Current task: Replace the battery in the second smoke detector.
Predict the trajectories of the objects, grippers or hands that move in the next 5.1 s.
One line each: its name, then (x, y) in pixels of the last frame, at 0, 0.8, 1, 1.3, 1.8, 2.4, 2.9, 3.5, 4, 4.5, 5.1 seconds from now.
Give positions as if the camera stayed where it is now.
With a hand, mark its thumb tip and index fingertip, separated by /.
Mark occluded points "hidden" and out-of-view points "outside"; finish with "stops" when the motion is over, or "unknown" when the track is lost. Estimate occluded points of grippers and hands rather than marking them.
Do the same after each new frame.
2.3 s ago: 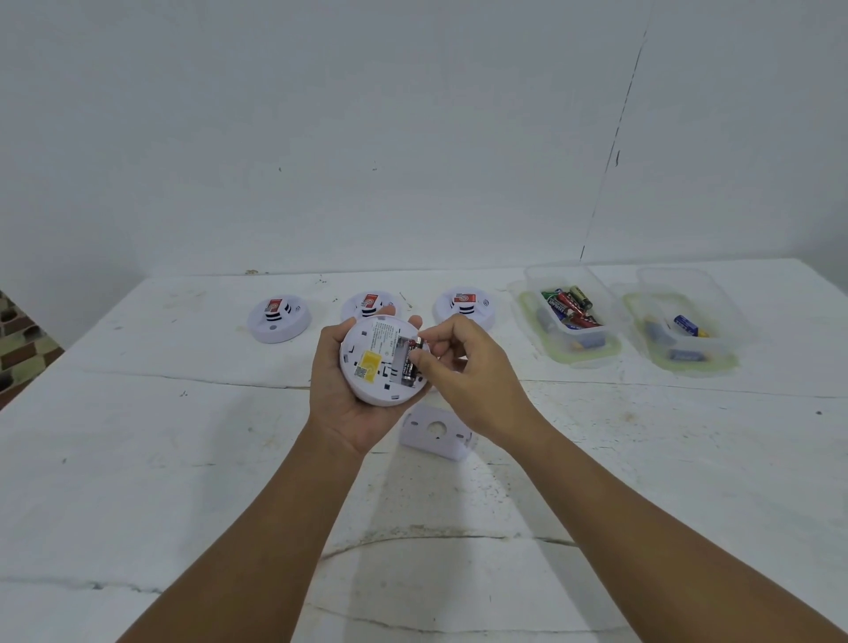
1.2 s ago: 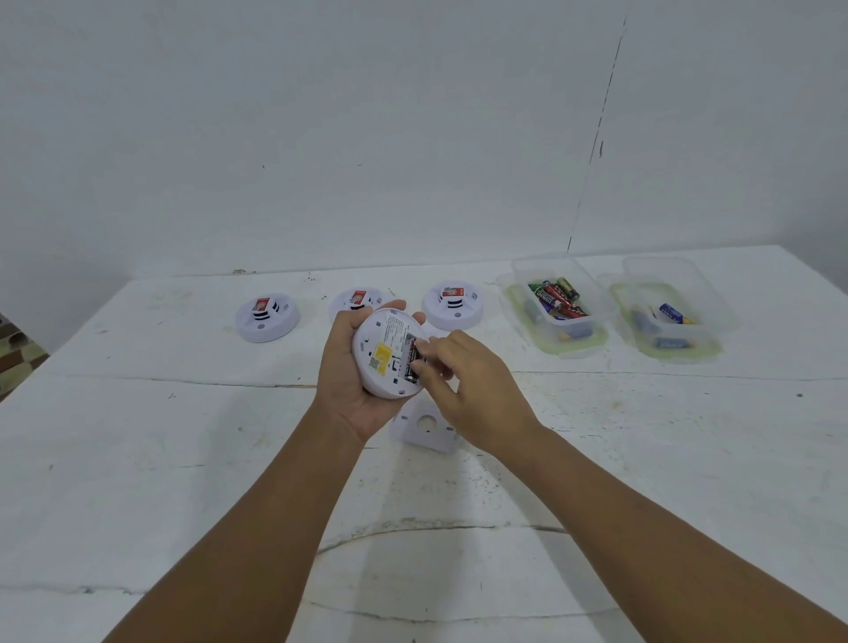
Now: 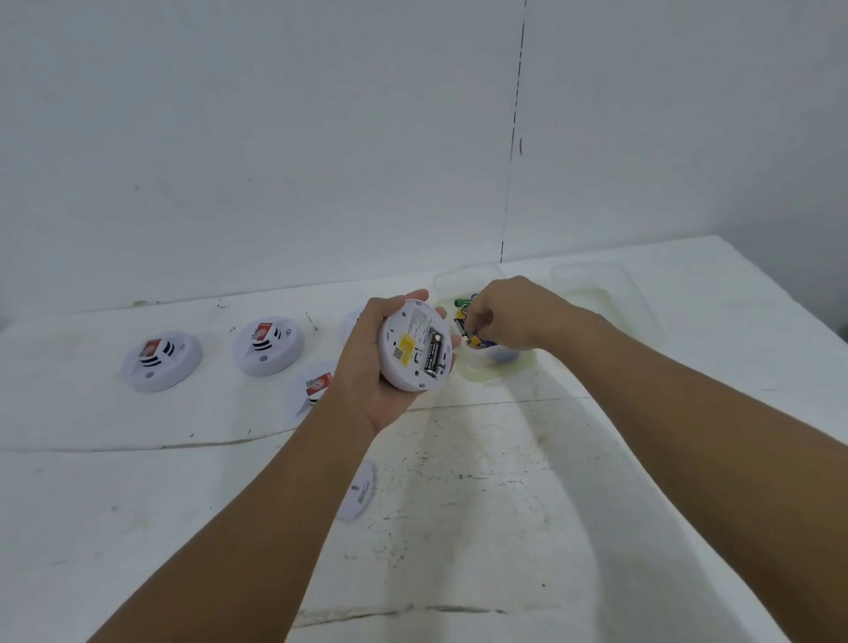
white round smoke detector: (416, 345) (407, 348) (402, 350) (374, 364) (304, 418) (294, 443) (293, 447) (291, 440) (291, 438) (286, 439) (283, 453)
black AA battery: (435, 354) (426, 355) (422, 357) (397, 372) hidden hidden hidden hidden hidden hidden hidden
black AA battery: hidden (466, 318) (468, 299) (444, 289) (321, 424) (306, 455) (311, 458) (312, 449) (310, 444) (302, 446) (301, 453)
left hand: (406, 305)/(432, 301) (399, 307)/(422, 305) (395, 308)/(420, 307) (360, 319)/(389, 315) (280, 372)/(314, 363) (265, 399)/(307, 381) (270, 403)/(308, 386) (264, 392)/(300, 375) (268, 394)/(310, 376) (263, 396)/(302, 380) (266, 409)/(297, 399)
right hand: (490, 328)/(471, 335) (475, 334)/(463, 311) (469, 311)/(475, 283) (433, 305)/(454, 276) (314, 452)/(326, 400) (299, 483)/(311, 418) (307, 489)/(317, 450) (312, 473)/(317, 435) (316, 472)/(324, 443) (307, 470)/(307, 444) (306, 475)/(312, 455)

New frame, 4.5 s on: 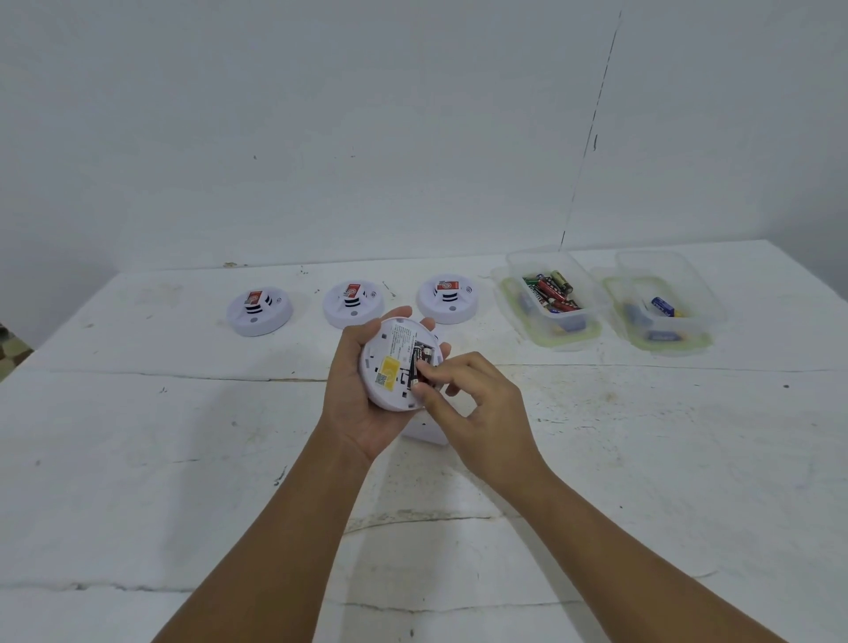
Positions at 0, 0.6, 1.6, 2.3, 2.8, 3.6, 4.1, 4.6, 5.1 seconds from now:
white round smoke detector: (400, 363) (401, 372) (340, 383) (396, 373) (400, 369) (400, 374) (401, 373) (392, 368) (405, 354)
black AA battery: (416, 369) (414, 375) (354, 386) hidden hidden hidden hidden hidden hidden
white plastic mounting plate: (425, 428) (425, 428) (424, 417) (409, 370) (407, 370) (408, 372) (408, 372) (401, 366) hidden
left hand: (385, 325)/(415, 316) (390, 334)/(414, 329) (324, 345)/(351, 331) (384, 326)/(415, 326) (388, 321)/(420, 321) (397, 325)/(424, 328) (394, 324)/(420, 332) (391, 321)/(412, 323) (396, 305)/(398, 302)
right hand: (420, 388)/(420, 368) (419, 393)/(421, 379) (409, 438)/(427, 390) (401, 393)/(400, 349) (402, 389)/(399, 350) (395, 392)/(408, 340) (391, 392)/(413, 344) (390, 387)/(406, 341) (408, 335)/(412, 320)

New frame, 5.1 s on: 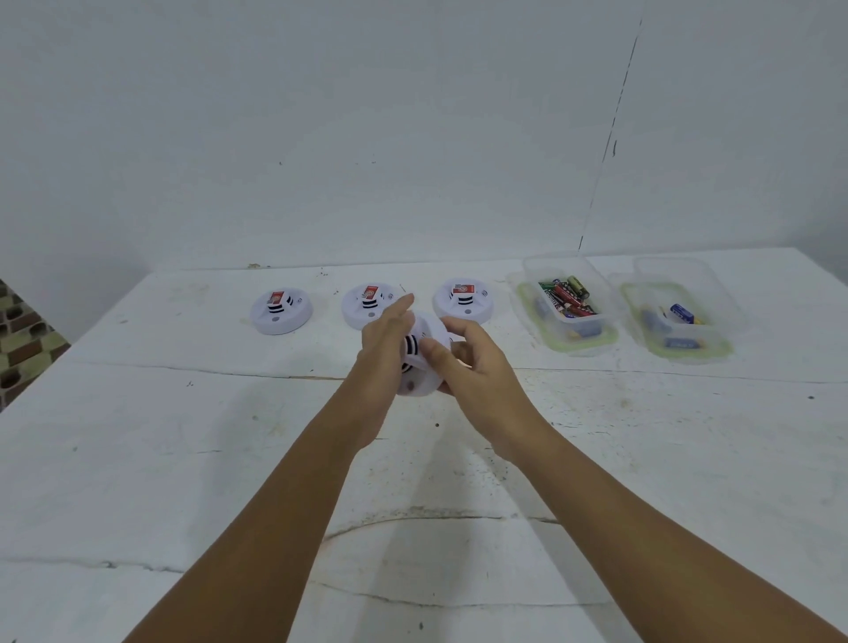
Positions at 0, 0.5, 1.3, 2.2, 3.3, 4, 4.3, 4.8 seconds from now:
white round smoke detector: (420, 354) (433, 364) (425, 402) stops
left hand: (412, 306)/(414, 304) (398, 353)/(406, 351) (394, 389)/(406, 380) stops
right hand: (423, 335)/(427, 321) (464, 363)/(452, 340) (450, 400)/(439, 357) (427, 441)/(437, 359) stops

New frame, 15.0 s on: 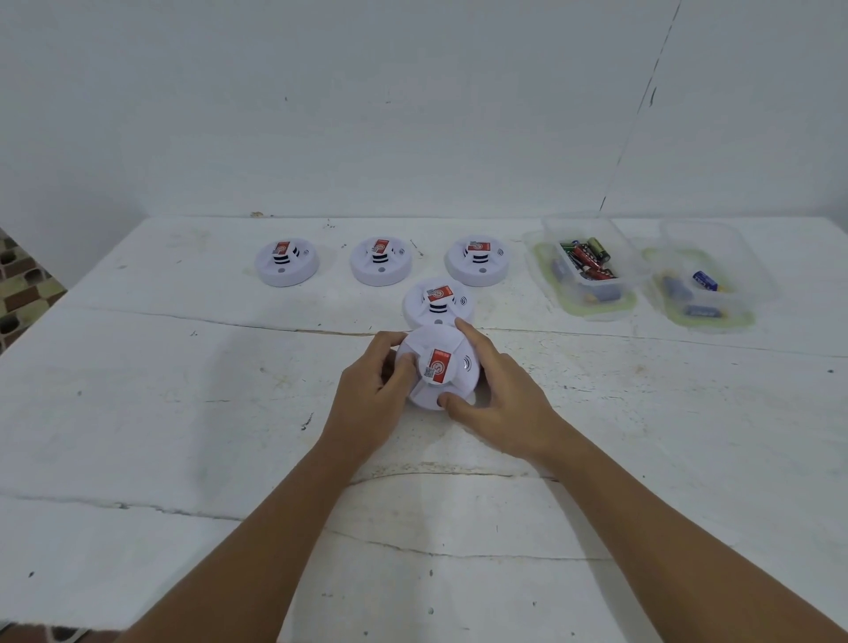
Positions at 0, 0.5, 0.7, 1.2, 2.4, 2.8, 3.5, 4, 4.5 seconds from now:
right hand: (441, 399)/(452, 321) (440, 400)/(452, 322) (442, 398)/(454, 321) (441, 400)/(453, 321) (439, 401)/(451, 321) (439, 400)/(450, 322) (446, 382)/(452, 320) (458, 377)/(452, 318) (459, 374)/(455, 316)

